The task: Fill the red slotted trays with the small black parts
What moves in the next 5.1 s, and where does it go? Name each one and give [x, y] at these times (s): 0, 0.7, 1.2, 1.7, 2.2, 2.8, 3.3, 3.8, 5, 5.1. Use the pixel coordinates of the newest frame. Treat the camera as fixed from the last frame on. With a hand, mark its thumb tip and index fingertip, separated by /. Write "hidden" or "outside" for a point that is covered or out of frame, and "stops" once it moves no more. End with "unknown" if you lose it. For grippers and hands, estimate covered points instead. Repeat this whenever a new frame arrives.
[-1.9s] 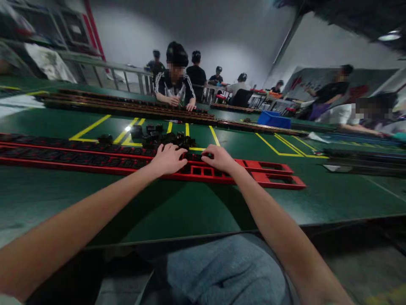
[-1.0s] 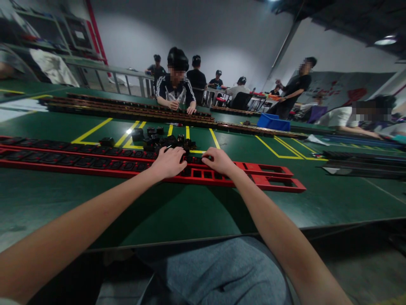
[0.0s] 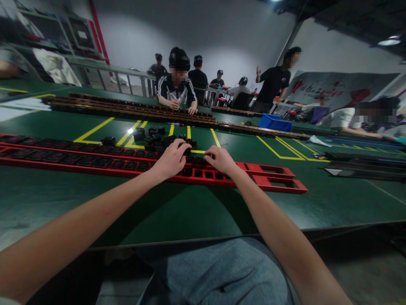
small black plastic part: [187, 152] [192, 157] [190, 156] [188, 155] [187, 157] [188, 158] [188, 158] [195, 167] stops
left hand: [184, 155]/[192, 147] [189, 158]/[195, 152] [184, 157]/[193, 151] [188, 156]/[192, 150] [193, 160]/[194, 153] [194, 159]/[190, 160] [194, 160]/[190, 159] [192, 167]/[193, 163] stops
right hand: [205, 156]/[203, 157] [200, 158]/[195, 154] [198, 162]/[190, 155] [197, 161]/[189, 153] [195, 163]/[187, 154] [196, 163]/[187, 153] [196, 164]/[187, 154] [200, 170]/[199, 163] [201, 174]/[198, 172] [203, 173]/[200, 171]

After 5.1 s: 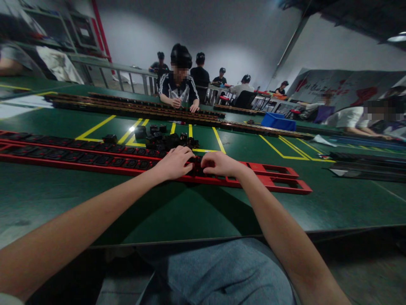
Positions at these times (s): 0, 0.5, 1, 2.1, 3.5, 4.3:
left hand: [193, 164]/[196, 159] [192, 164]/[195, 158] [192, 163]/[193, 157] [193, 162]/[190, 155] [169, 146]/[170, 144] [167, 145]/[171, 140]
right hand: [204, 172]/[202, 170] [203, 171]/[199, 169] [199, 172]/[196, 171] [211, 153]/[210, 154] [208, 155]/[210, 163] [209, 155]/[210, 163]

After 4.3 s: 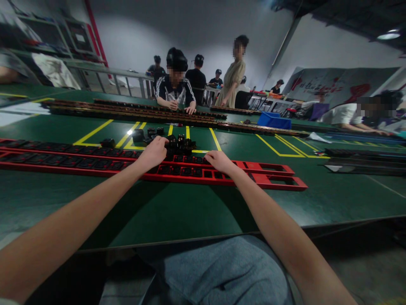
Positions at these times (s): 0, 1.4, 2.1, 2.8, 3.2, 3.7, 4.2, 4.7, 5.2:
left hand: [164, 147]/[168, 142] [178, 155]/[181, 152] [179, 155]/[181, 155] [174, 152]/[180, 141] [175, 151]/[175, 145] [169, 149]/[168, 146] [193, 164]/[195, 155] [191, 162]/[189, 155] [191, 162]/[192, 152]
right hand: [206, 156]/[207, 163] [206, 156]/[206, 163] [206, 155]/[207, 162] [207, 154]/[204, 156] [207, 154]/[204, 156] [206, 155]/[204, 157] [206, 155]/[204, 158] [205, 156]/[203, 158] [205, 154]/[202, 152]

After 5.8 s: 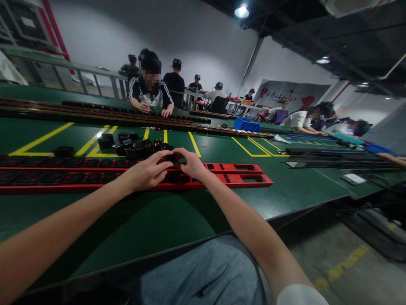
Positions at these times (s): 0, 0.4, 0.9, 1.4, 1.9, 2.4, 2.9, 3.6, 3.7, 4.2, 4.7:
small black plastic part: [174, 157] [174, 158] [174, 158] [175, 156] [175, 156] [175, 154] [176, 156] [180, 155] [186, 154] [196, 159] [195, 159]
right hand: [178, 163]/[170, 152] [178, 163]/[171, 154] [176, 164]/[171, 155] [176, 162]/[173, 154] [176, 162]/[173, 154] [176, 160]/[173, 151] [175, 161]/[174, 154] [175, 161]/[174, 151] [178, 159]/[179, 150] [190, 166]/[192, 161] [188, 168]/[191, 163]

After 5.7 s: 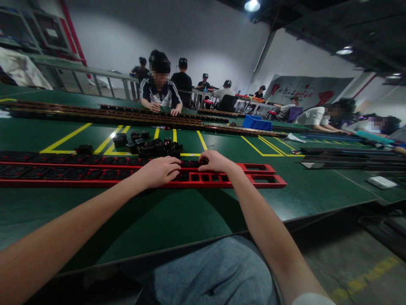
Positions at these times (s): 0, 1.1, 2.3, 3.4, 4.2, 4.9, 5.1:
small black plastic part: hidden hidden hidden [175, 158] [202, 150] stops
left hand: [179, 171]/[181, 171] [179, 172]/[180, 171] [176, 166]/[172, 155] [176, 166]/[174, 158] stops
right hand: [198, 169]/[200, 163] [200, 162]/[199, 163] [198, 158]/[198, 161] [177, 160]/[176, 152] [198, 152]/[198, 147] [198, 156]/[197, 147] [199, 156]/[197, 147]

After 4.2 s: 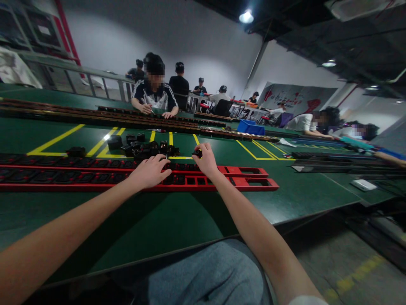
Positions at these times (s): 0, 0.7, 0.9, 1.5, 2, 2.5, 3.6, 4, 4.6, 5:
small black plastic part: [198, 153] [200, 154] [199, 154] [203, 152] [204, 152] [208, 150] [210, 154] [211, 156] [210, 160] [209, 161]
right hand: [194, 155]/[194, 150] [195, 159]/[193, 150] [195, 159]/[193, 150] [197, 155]/[196, 150] [200, 153]/[198, 150] [203, 151]/[204, 148] [208, 161]/[206, 153] [211, 161]/[206, 156] [209, 167]/[205, 162] [209, 170]/[204, 163]

